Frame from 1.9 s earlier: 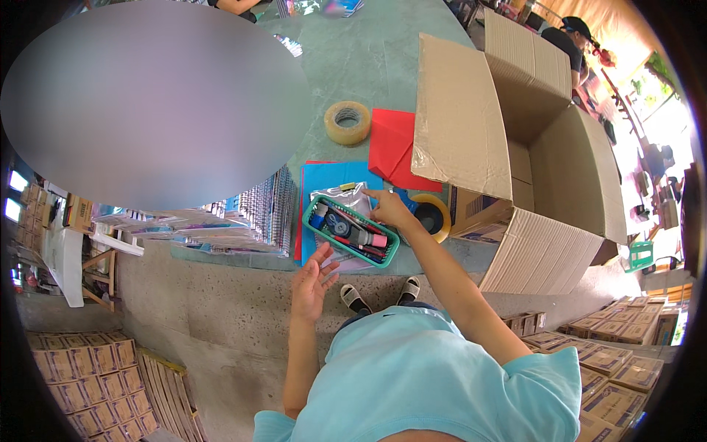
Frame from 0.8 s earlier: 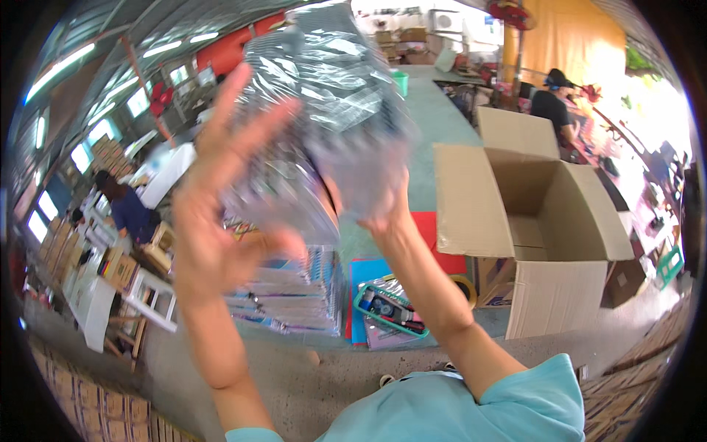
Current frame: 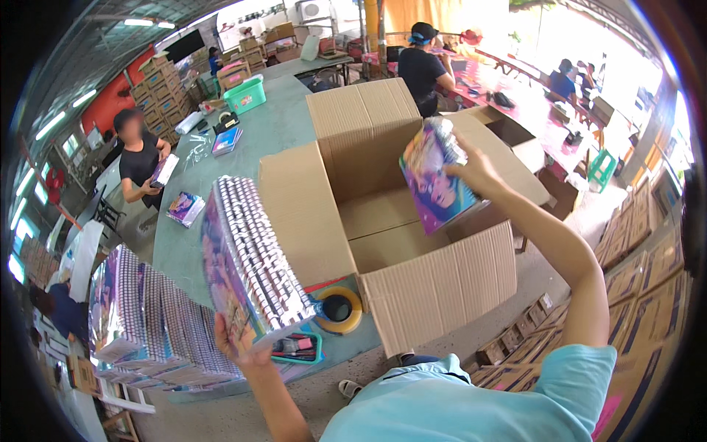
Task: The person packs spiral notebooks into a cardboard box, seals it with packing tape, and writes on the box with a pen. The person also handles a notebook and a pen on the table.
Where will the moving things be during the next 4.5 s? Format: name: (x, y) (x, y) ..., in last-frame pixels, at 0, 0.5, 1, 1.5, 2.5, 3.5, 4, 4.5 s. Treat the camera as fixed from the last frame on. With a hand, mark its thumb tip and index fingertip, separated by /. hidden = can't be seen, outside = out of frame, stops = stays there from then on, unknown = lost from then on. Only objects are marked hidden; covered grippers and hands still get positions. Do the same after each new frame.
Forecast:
wrapped spiral notebook pack: (437, 177) (356, 216) (362, 219) stops
wrapped spiral notebook pack: (252, 263) (277, 287) (404, 148) (407, 207) (390, 210) stops
wrapped spiral notebook pack: hidden hidden hidden hidden hidden (278, 233) (440, 184) (389, 287)
wrapped spiral notebook pack: hidden hidden hidden hidden hidden (161, 326) (266, 299) (283, 297)
left hand: (214, 319)/(231, 289) (253, 358)/(251, 322) (382, 289)/(366, 270) (397, 307)/(375, 304) (225, 336)/(173, 342) (126, 403)/(132, 297) (212, 336)/(226, 298) (239, 368)/(231, 317)
right hand: (450, 168)/(455, 129) (377, 231)/(371, 205) (406, 154)/(393, 111) (409, 228)/(394, 190) (299, 167)/(294, 150) (262, 274)/(239, 266) (460, 162)/(449, 172) (401, 285)/(401, 269)

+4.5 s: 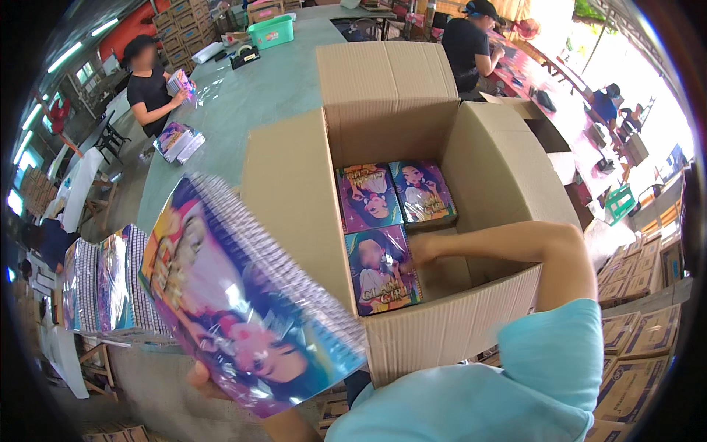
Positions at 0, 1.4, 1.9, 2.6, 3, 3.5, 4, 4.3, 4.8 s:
wrapped spiral notebook pack: (252, 296) hidden hidden (444, 267) (444, 267) (444, 267) (444, 267) (444, 267) hidden
wrapped spiral notebook pack: (122, 282) (122, 282) (191, 245) (484, 178) (389, 184) (362, 201) stops
wrapped spiral notebook pack: hidden hidden (161, 252) (227, 259) (217, 270) (414, 173) (422, 178) (429, 181) (429, 181)
left hand: (195, 370)/(191, 307) (115, 319)/(128, 331) (76, 366)/(63, 301) (180, 302)/(194, 267) (172, 335)/(181, 292) (361, 271)/(275, 198) (191, 336)/(141, 283) (91, 378)/(81, 373) (74, 318)/(83, 312)
right hand: (397, 278)/(400, 257) (127, 271)/(163, 251) (207, 256)/(190, 247) (524, 192)/(554, 149) (405, 180)/(414, 167) (446, 141)/(453, 61) (407, 237)/(410, 185) (392, 176)/(390, 146) (74, 279)/(111, 260)

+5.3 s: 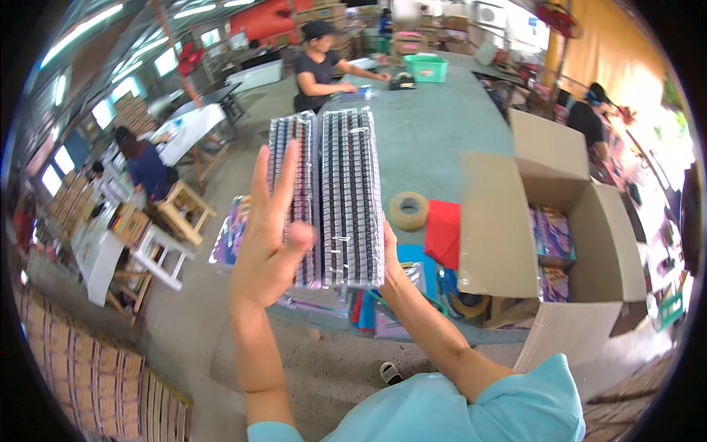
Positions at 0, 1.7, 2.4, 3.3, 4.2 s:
wrapped spiral notebook pack: (352, 197) (546, 277) stops
wrapped spiral notebook pack: (294, 199) (569, 285) stops
wrapped spiral notebook pack: (316, 247) (316, 247) (316, 247) (477, 272) (523, 219)
wrapped spiral notebook pack: hidden hidden hidden (422, 208) (481, 238)
left hand: (335, 259)/(271, 164) (564, 227)/(507, 181) (289, 284)/(282, 285) (415, 316)/(372, 176) (424, 285)/(416, 246)
right hand: (379, 211)/(349, 207) (610, 253)/(616, 223) (367, 282)/(380, 264) (475, 265)/(447, 253) (532, 223)/(544, 213)

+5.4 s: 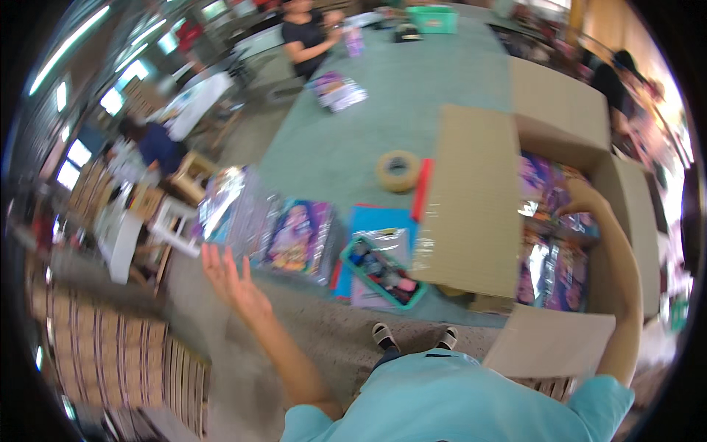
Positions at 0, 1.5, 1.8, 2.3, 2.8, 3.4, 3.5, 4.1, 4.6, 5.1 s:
wrapped spiral notebook pack: (574, 204) hidden (569, 190) stops
wrapped spiral notebook pack: (226, 204) (609, 234) (577, 248) (558, 257) (539, 264) stops
wrapped spiral notebook pack: hidden (360, 230) (363, 226) (585, 232) (579, 271) stops
wrapped spiral notebook pack: (298, 235) (298, 235) (298, 235) (298, 235) (298, 235) (298, 235) (298, 235) (307, 242) (299, 231) (603, 193)
wrapped spiral notebook pack: hidden (243, 226) (243, 226) (243, 226) (243, 226) (243, 226) (243, 226) (246, 226) (215, 210) (268, 210)
left hand: (224, 261)/(207, 249) (288, 242)/(305, 207) (297, 256)/(320, 223) (586, 251)/(549, 191) (452, 237)/(389, 153) (209, 269)/(206, 270) (215, 261)/(217, 266) (230, 230)/(236, 223) (223, 236)/(196, 196) (244, 300)/(211, 259)
right hand: (552, 206)/(554, 169) (624, 270)/(632, 254) (594, 242)/(585, 248) (628, 236)/(627, 183) (631, 273)/(634, 247) (542, 193)/(550, 171) (430, 221)/(446, 173) (311, 248)/(336, 246) (328, 265)/(369, 202) (621, 198)/(632, 168)

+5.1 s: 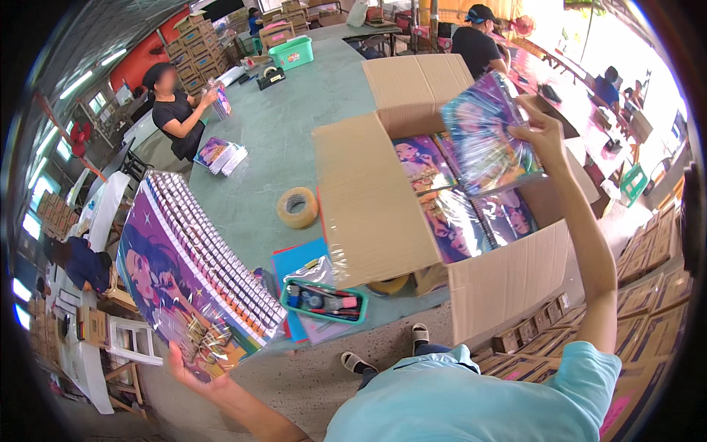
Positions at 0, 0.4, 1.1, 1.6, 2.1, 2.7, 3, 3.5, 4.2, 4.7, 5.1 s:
wrapped spiral notebook pack: (489, 135) (433, 151) (424, 151) (420, 147) stops
wrapped spiral notebook pack: (197, 276) (335, 204) (478, 151) (472, 139) stops
wrapped spiral notebook pack: hidden (196, 314) (196, 314) (196, 314) (196, 314) (214, 336) (206, 332) (253, 280) (462, 219) (461, 208) (453, 211)
wrapped spiral notebook pack: hidden hidden hidden hidden hidden hidden hidden (199, 317) (283, 248) (533, 163) (507, 197)
left hand: (209, 366)/(167, 340) (284, 299)/(271, 266) (421, 185)/(419, 175) (437, 186)/(441, 163) (176, 319)/(183, 319) (206, 360)/(219, 353) (194, 357)/(213, 353) (189, 349)/(149, 317) (254, 306)/(271, 268) (492, 233)/(482, 196) (482, 246)/(467, 239)
right hand: (510, 131)/(512, 100) (460, 140)/(442, 121) (495, 186)/(472, 149) (487, 159)/(478, 134) (240, 323)/(247, 308) (213, 335)/(221, 313) (209, 325)/(215, 321) (251, 289)/(238, 290) (485, 213)/(484, 187) (569, 163)/(562, 118) (547, 190)/(539, 161)

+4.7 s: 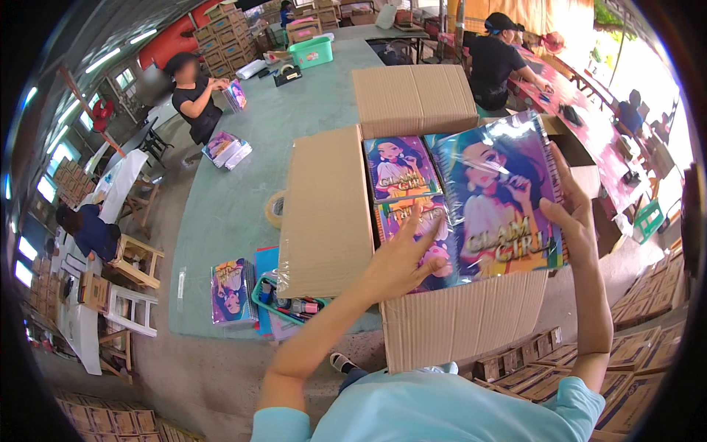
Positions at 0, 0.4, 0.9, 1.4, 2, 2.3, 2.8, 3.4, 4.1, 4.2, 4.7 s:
wrapped spiral notebook pack: (499, 199) (486, 232) stops
wrapped spiral notebook pack: (232, 292) (232, 292) (232, 292) (222, 276) (346, 181) (420, 141) (411, 152) (397, 152) stops
wrapped spiral notebook pack: hidden hidden hidden hidden (192, 117) (192, 117) (192, 117) (192, 117) (192, 117) (161, 201) (178, 223)
wrapped spiral notebook pack: hidden hidden hidden hidden hidden hidden hidden (153, 163) (153, 163) (158, 216) (87, 207)
left hand: (442, 270)/(442, 228) (432, 281)/(425, 269) (224, 297)/(201, 297) (221, 300)/(195, 272) (214, 288)/(189, 201) (245, 259)/(215, 203) (155, 251)/(146, 249) (173, 232)/(171, 237) (184, 249)/(204, 250) (188, 239)/(206, 237) (165, 261)/(150, 226)
right hand: (542, 203)/(546, 146) (527, 226)/(524, 192) (447, 242)/(460, 200) (288, 319)/(312, 270) (344, 243)/(409, 174) (446, 147)/(452, 133) (426, 147)/(445, 127) (181, 239)/(184, 214) (203, 198)/(239, 194) (202, 199)/(237, 195) (212, 236)/(205, 231)

